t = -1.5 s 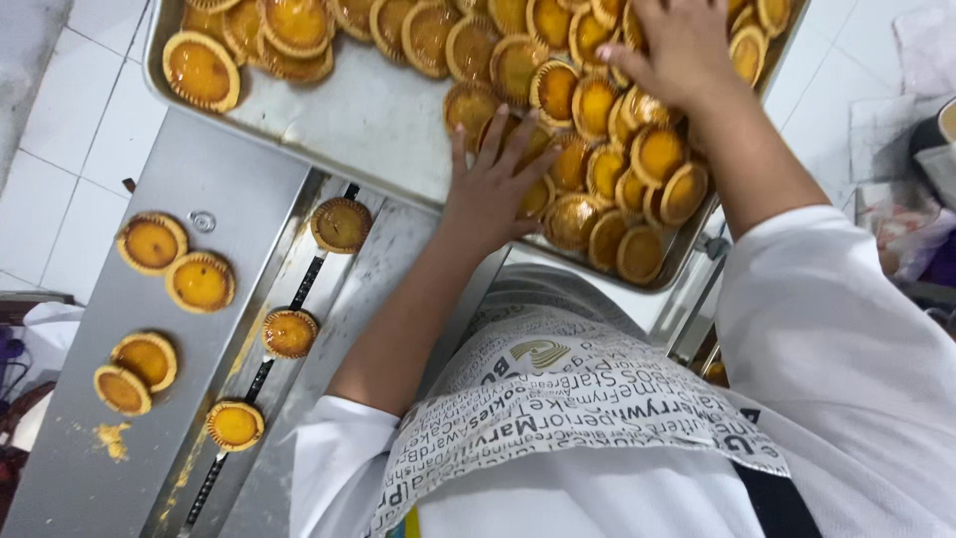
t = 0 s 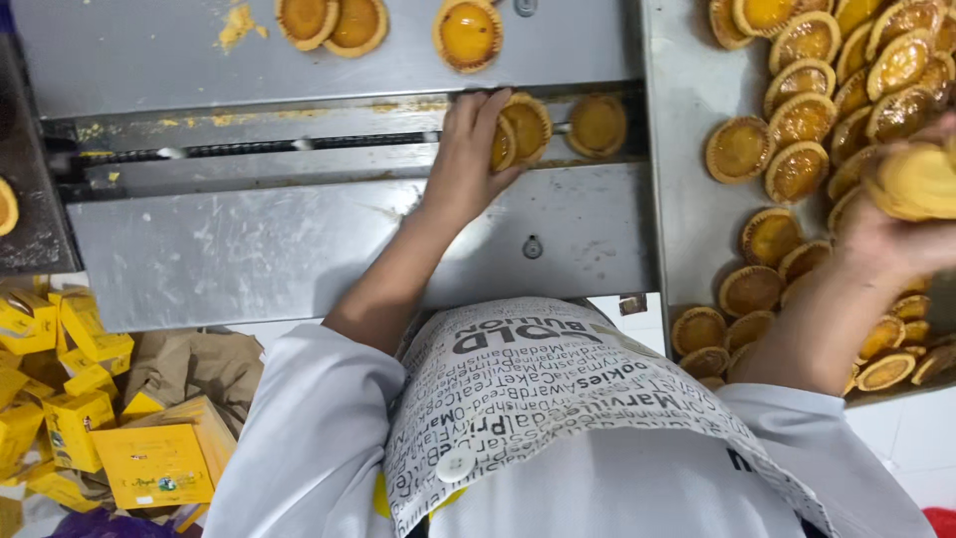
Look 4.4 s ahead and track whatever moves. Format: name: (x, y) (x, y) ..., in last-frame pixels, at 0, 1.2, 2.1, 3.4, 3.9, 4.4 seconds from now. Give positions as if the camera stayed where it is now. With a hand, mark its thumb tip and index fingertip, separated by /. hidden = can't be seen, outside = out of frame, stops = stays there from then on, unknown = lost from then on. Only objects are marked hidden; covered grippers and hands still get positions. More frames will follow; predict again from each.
stack of egg tarts: (914, 179) (158, 148) (159, 157) hidden hidden hidden
stack of egg tarts: hidden hidden hidden (733, 141) (768, 172) (716, 185)
stack of egg tarts: hidden hidden hidden (895, 174) (892, 126) hidden
left hand: (529, 170)/(506, 97) (177, 261)/(174, 250) (169, 260)/(170, 252) (720, 167)/(782, 124) (735, 197)/(801, 149) (688, 233)/(733, 155)
right hand: (870, 144)/(899, 83) (177, 206)/(107, 135) (125, 134)/(125, 105) (853, 162)/(936, 133) (854, 109)/(942, 82) unknown

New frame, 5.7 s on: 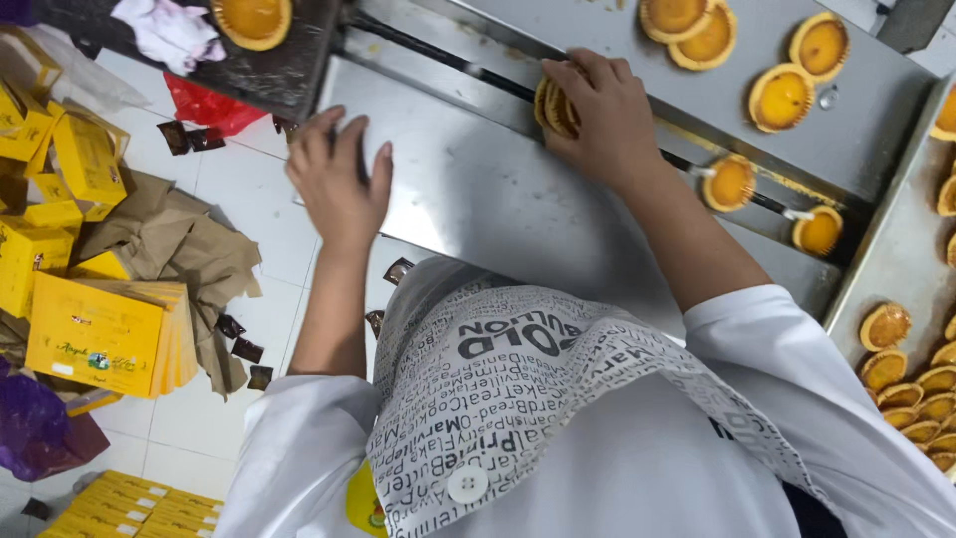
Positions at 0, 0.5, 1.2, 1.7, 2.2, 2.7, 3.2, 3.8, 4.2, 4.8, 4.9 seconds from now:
stack of egg tarts: (560, 105) (449, 69) (510, 90) (579, 109) hidden hidden hidden hidden hidden hidden hidden
stack of egg tarts: hidden hidden hidden hidden hidden hidden (868, 277) (695, 186) (585, 117) (584, 206) (559, 235)
stack of egg tarts: hidden hidden hidden hidden hidden hidden outside (887, 265) (898, 270) (760, 197) (756, 210)
left hand: (387, 154)/(365, 129) (383, 153)/(376, 141) (382, 150)/(377, 139) (394, 149)/(385, 136) (680, 117)/(675, 97) (907, 240)/outside (832, 273)/(900, 271) (679, 220)/(725, 157) (612, 170)/(585, 76) (559, 257)/(593, 239) (548, 288)/(566, 254)
right hand: (550, 137)/(548, 72) (421, 110)/(424, 39) (469, 124)/(498, 53) (553, 128)/(560, 100) (896, 262)/(892, 253) (943, 273)/outside (945, 189)/outside (852, 272)/(908, 240) (863, 277)/(908, 241) (730, 212)/(779, 173) (726, 217)/(768, 182)

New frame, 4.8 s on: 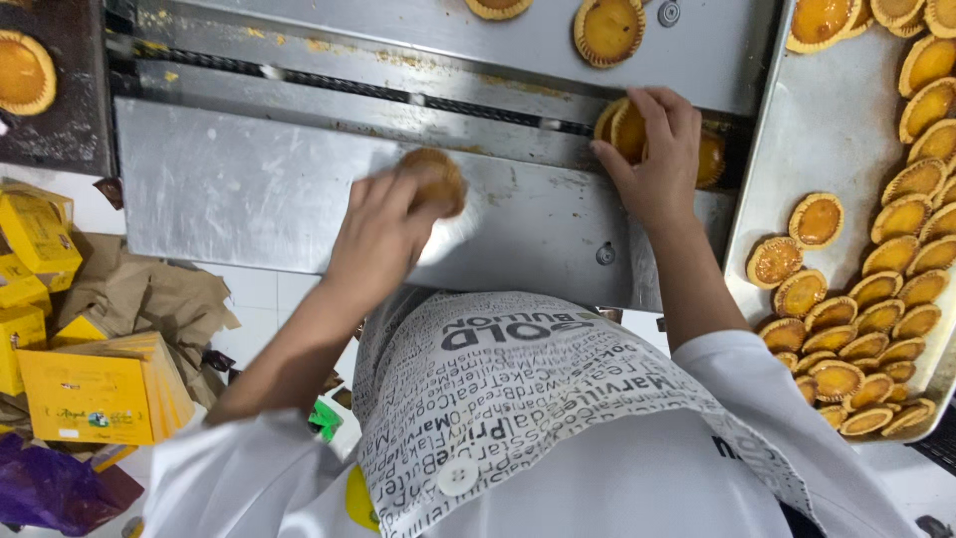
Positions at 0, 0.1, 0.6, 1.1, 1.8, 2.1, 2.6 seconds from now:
stack of egg tarts: (432, 182) (422, 217) (403, 180) (316, 94) hidden hidden hidden
stack of egg tarts: (624, 130) (626, 144) (596, 139) hidden hidden hidden hidden
stack of egg tarts: hidden hidden hidden hidden (825, 228) (811, 238) (782, 275)
stack of egg tarts: hidden hidden hidden hidden hidden (888, 229) (919, 214)
left hand: (422, 241)/(449, 215) (424, 274)/(432, 235) (409, 223)/(413, 185) (367, 107)/(318, 53) (674, 160)/(685, 133) (757, 297)/(830, 251) (755, 295)/(795, 259)
right hand: (601, 152)/(635, 100) (600, 158)/(628, 111) (565, 160)/(604, 110) (555, 147)/(559, 125) (813, 251)/(825, 241) (835, 251)/(903, 229) (867, 214)/outside

